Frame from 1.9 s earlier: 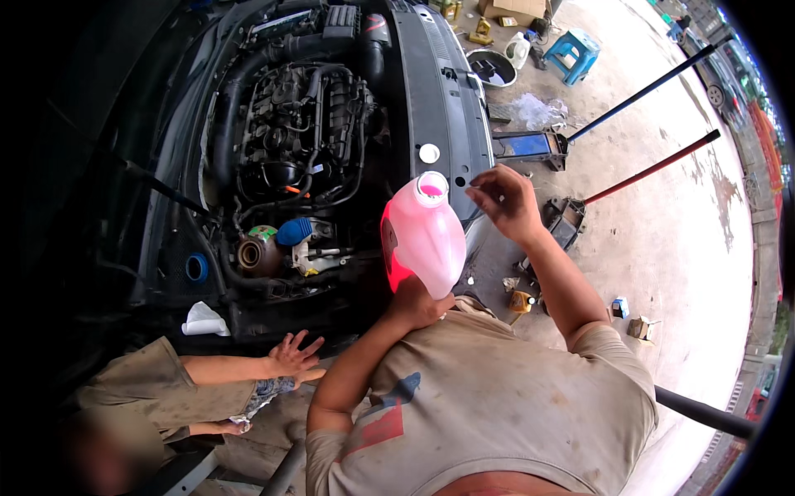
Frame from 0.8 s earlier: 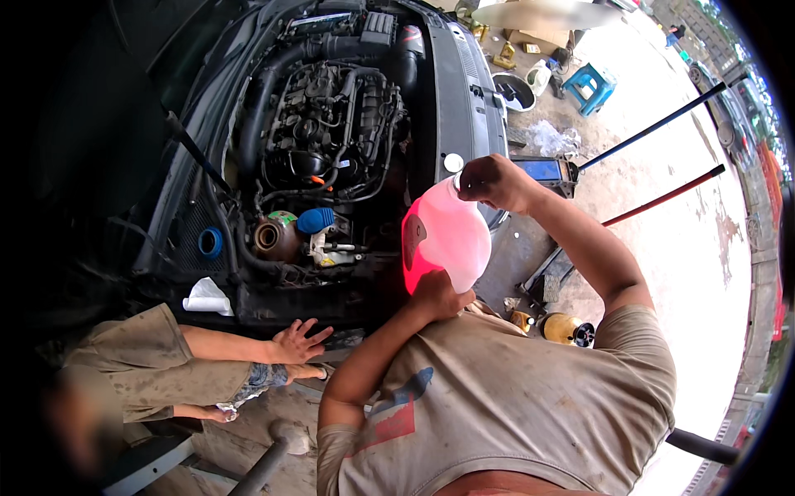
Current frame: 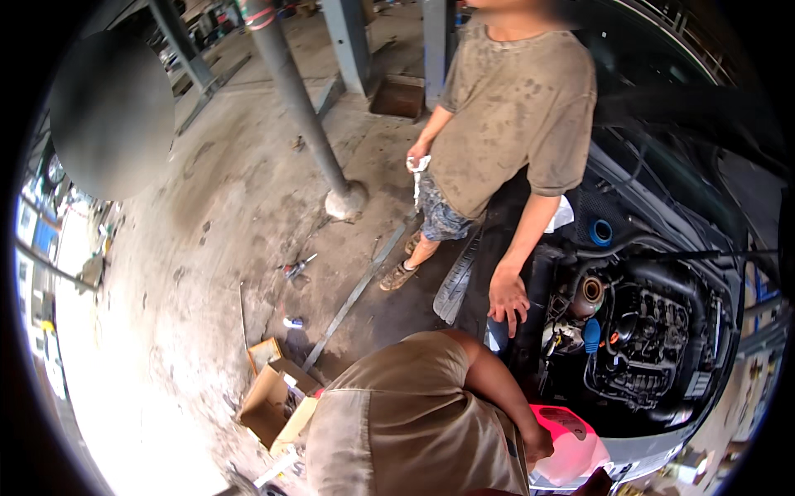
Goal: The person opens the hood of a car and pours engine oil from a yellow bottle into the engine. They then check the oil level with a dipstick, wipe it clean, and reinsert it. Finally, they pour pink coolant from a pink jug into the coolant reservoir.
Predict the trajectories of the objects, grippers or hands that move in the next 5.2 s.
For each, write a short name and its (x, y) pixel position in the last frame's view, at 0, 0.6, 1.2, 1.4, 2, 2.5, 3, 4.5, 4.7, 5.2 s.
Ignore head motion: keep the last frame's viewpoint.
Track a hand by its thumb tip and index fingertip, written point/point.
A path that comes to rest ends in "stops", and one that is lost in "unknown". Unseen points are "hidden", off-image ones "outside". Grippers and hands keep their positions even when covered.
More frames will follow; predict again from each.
pink coolant jug: (565, 448) (569, 447) (563, 443) (561, 442) (559, 447) (562, 448) (547, 438) (582, 363) stops
left hand: (526, 470)/(533, 456) (537, 465)/(542, 450) (536, 464)/(539, 450) (521, 466)/(526, 453) (508, 459)/(513, 453) (509, 460)/(515, 454) (523, 464)/(526, 450) (570, 374)/(581, 360) (563, 371)/(574, 359) (561, 359)/(563, 358)
right hand: (608, 453)/(605, 457) (605, 428)/(602, 434) (604, 440)/(601, 449) (601, 465)/(596, 474) (587, 472)/(594, 471) (581, 471)/(591, 468) (524, 452)/(522, 441) (603, 394)/(595, 374) stops

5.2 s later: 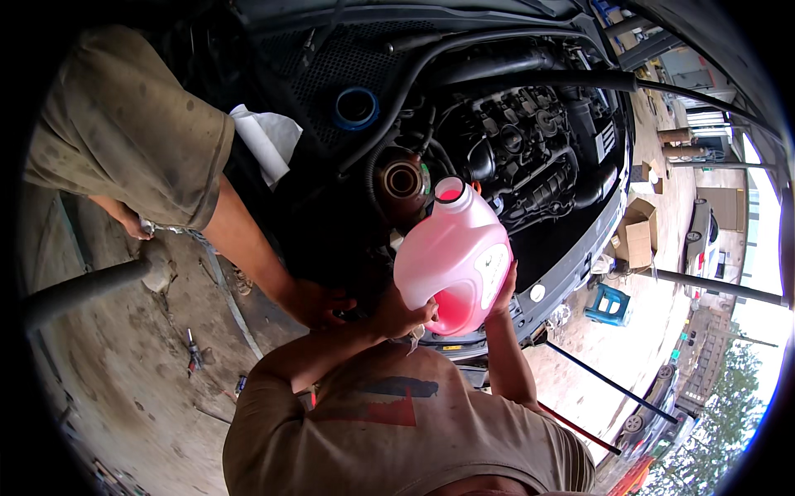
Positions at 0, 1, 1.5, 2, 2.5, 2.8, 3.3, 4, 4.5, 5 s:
left hand: (433, 311)/(434, 304) (423, 296)/(428, 291) (420, 291)/(422, 292) (415, 291)/(421, 289) (414, 290)/(418, 291) (414, 290)/(418, 291) (413, 290)/(417, 294) (414, 290)/(414, 294) (414, 289)/(415, 295) (416, 291)/(420, 292)
right hand: (517, 260)/(487, 243) (521, 262)/(490, 246) (523, 262)/(491, 247) (523, 264)/(493, 248) (525, 265)/(494, 249) (524, 266)/(494, 251) (524, 271)/(495, 255) (525, 274)/(495, 258) (525, 278)/(497, 261) (527, 280)/(501, 263)

